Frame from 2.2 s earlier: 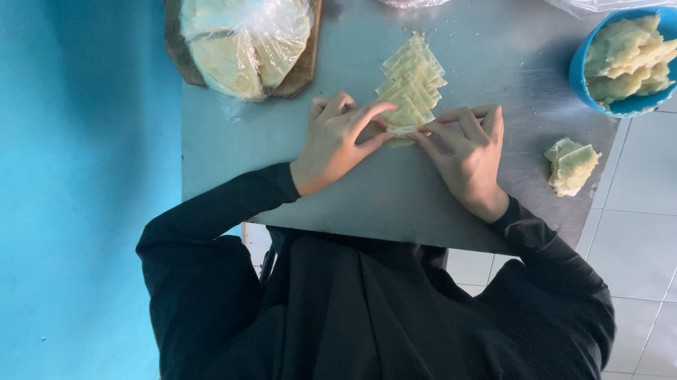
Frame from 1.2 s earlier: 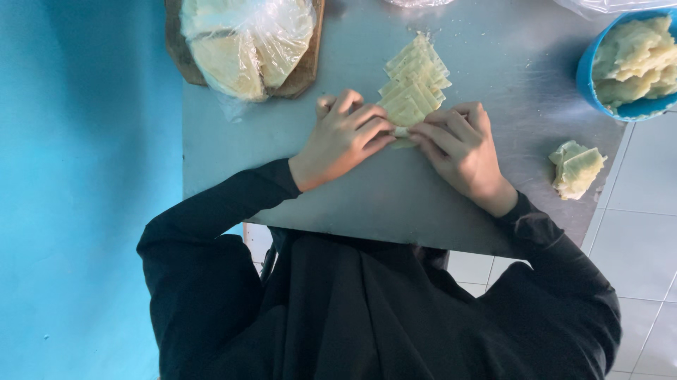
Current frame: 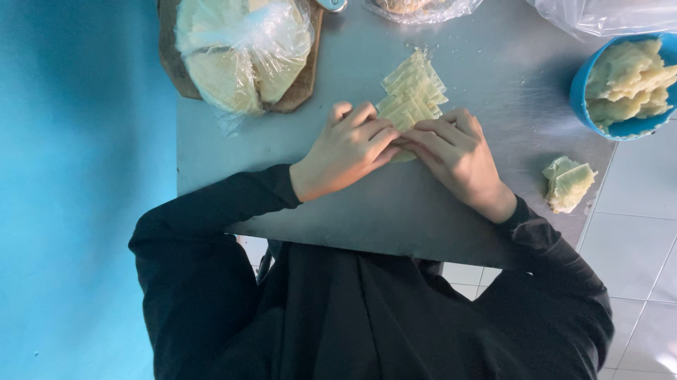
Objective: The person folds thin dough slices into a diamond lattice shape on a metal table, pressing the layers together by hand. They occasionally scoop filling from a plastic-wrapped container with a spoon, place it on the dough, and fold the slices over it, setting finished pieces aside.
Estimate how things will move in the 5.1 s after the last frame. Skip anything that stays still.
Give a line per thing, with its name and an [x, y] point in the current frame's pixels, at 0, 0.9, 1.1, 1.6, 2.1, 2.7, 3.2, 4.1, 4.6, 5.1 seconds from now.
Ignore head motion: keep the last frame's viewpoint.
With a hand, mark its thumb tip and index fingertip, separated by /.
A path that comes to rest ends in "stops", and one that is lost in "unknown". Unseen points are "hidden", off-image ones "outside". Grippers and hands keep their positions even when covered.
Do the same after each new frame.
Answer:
small rolled dough wrapper: [400, 141] [401, 138] [400, 136] [402, 128] [404, 114] [411, 104] [537, 46] hidden hidden hidden
left hand: [393, 150]/[393, 135] [392, 146]/[392, 133] [396, 144]/[396, 126] [395, 138]/[397, 119] [377, 156]/[376, 132] [364, 158]/[373, 144] [368, 160]/[383, 147] [371, 152]/[382, 147] [377, 149]/[385, 142] [380, 148]/[384, 141]
right hand: [413, 149]/[409, 131] [414, 150]/[410, 136] [411, 146]/[409, 132] [416, 136]/[409, 125] [430, 133]/[417, 115] [421, 117]/[424, 97] [557, 69]/[569, 44] outside outside outside

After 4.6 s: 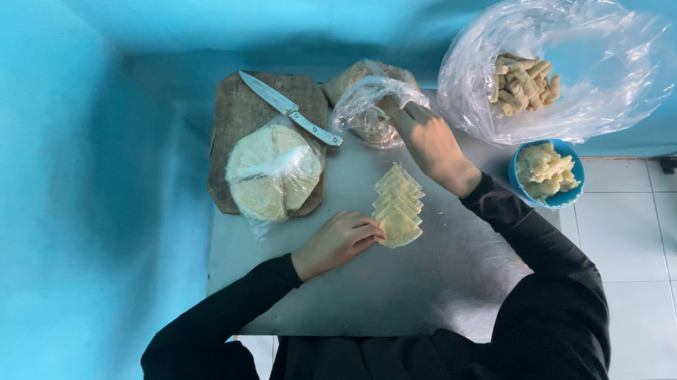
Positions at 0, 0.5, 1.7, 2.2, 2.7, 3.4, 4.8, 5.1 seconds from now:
pale plastic spoon: [387, 114] [394, 108] [410, 219] [407, 222] [409, 219] [426, 210] hidden hidden
left hand: [374, 245]/[379, 238] [376, 243]/[379, 237] [380, 228]/[375, 222] [381, 228]/[375, 223] [380, 233]/[379, 226] [380, 236]/[381, 225] [371, 247]/[388, 233] [370, 245]/[385, 232]
right hand: [400, 128]/[391, 112] [413, 112]/[409, 105] [443, 224]/[438, 215] [441, 236]/[435, 226] [444, 231]/[437, 220] [457, 214]/[451, 207] [425, 239]/[417, 228] [425, 241]/[413, 230]

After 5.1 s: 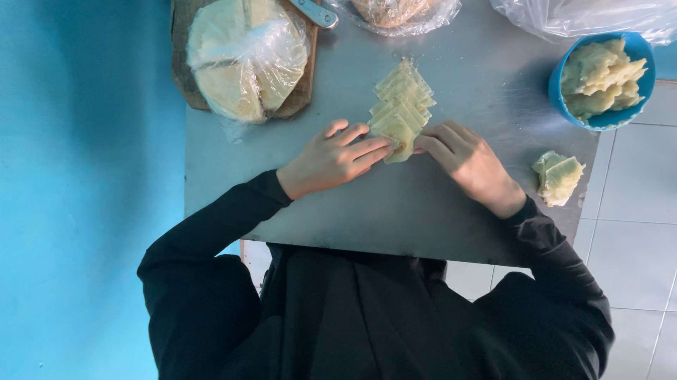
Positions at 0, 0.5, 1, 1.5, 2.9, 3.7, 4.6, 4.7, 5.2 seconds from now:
left hand: [370, 159]/[387, 145] [367, 159]/[385, 148] [367, 155]/[386, 145] [366, 162]/[381, 149] [370, 163]/[382, 150] [386, 152]/[390, 140] [382, 149]/[392, 125] [382, 149]/[394, 124] [370, 153]/[384, 143]
right hand: [431, 158]/[420, 144] [413, 158]/[403, 144] [418, 166]/[402, 147] [423, 173]/[400, 157] [424, 170]/[401, 157] [409, 151]/[411, 139] [406, 150]/[415, 136] [406, 150]/[415, 137] [417, 166]/[404, 145]

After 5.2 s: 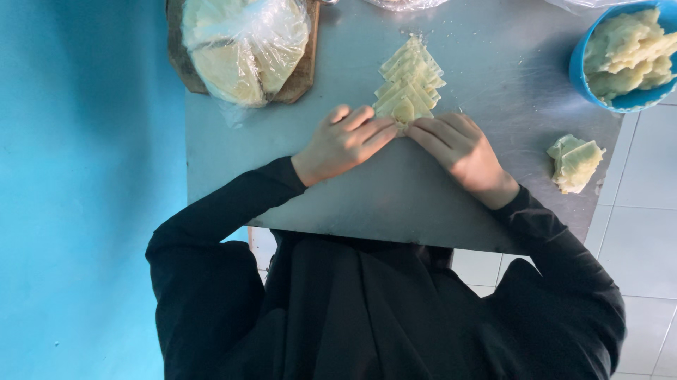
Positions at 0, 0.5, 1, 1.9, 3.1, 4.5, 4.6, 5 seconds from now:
left hand: [377, 137]/[391, 126] [392, 137]/[387, 129] [394, 130]/[392, 121] [386, 134]/[390, 122] [395, 134]/[393, 122] [391, 129]/[389, 119] [390, 132]/[387, 120] [396, 125]/[388, 117]
right hand: [426, 150]/[412, 128] [418, 137]/[410, 122] [419, 124]/[415, 117] [405, 132]/[413, 125] [423, 141]/[411, 123] [417, 135]/[408, 120] [416, 135]/[408, 120] [422, 127]/[415, 116]

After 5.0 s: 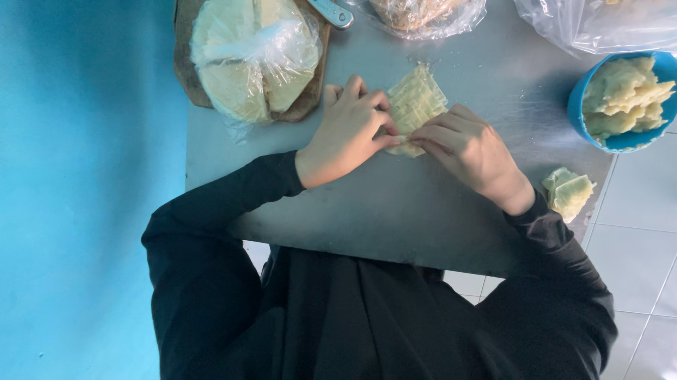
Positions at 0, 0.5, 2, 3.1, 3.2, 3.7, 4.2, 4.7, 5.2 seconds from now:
thin pale dough wrapper: [403, 140] [404, 140] [410, 124] [405, 114] [404, 114] [460, 108] hidden hidden hidden
left hand: [396, 143]/[389, 134] [394, 144]/[393, 137] [392, 157]/[406, 120] [367, 162]/[375, 150] [365, 161]/[375, 150] [368, 160]/[378, 147] [363, 162]/[393, 145] [375, 154]/[393, 146] [379, 156]/[399, 146]
right hand: [422, 147]/[417, 137] [422, 153]/[414, 137] [420, 140]/[414, 120] [414, 127]/[414, 107] [411, 127]/[414, 106] [470, 113]/[477, 84] outside [444, 27]/outside outside

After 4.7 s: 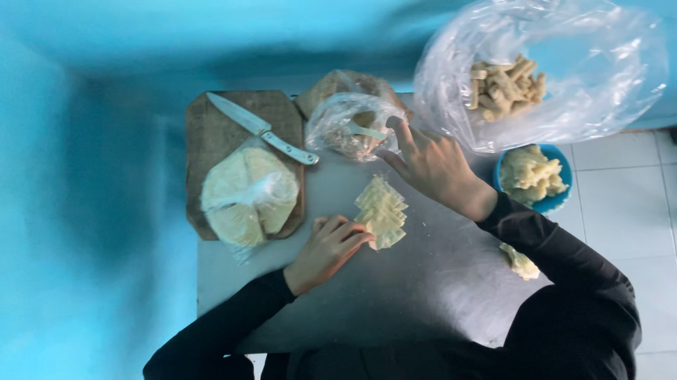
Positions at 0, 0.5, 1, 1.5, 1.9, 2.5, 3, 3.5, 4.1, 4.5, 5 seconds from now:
pale plastic spoon: [365, 130] [360, 123] [378, 118] [405, 210] [396, 226] [392, 233] [410, 162] [358, 143] stops
left hand: [358, 247]/[371, 238] [361, 248]/[375, 237] [363, 245]/[373, 236] [361, 235]/[363, 231] [362, 224]/[362, 220] [365, 227]/[362, 222] [367, 230]/[368, 221] [372, 236]/[375, 219] [371, 245]/[377, 235] [358, 246]/[372, 235] [358, 246]/[374, 237]
right hand: [384, 149]/[396, 121] [382, 131]/[367, 113] [415, 115]/[404, 107] [443, 203]/[432, 195] [429, 226]/[423, 217] [434, 239]/[422, 228] [443, 161]/[438, 150] [396, 211]/[396, 196] [410, 236]/[401, 227] [402, 241]/[391, 232] [393, 240]/[388, 232]

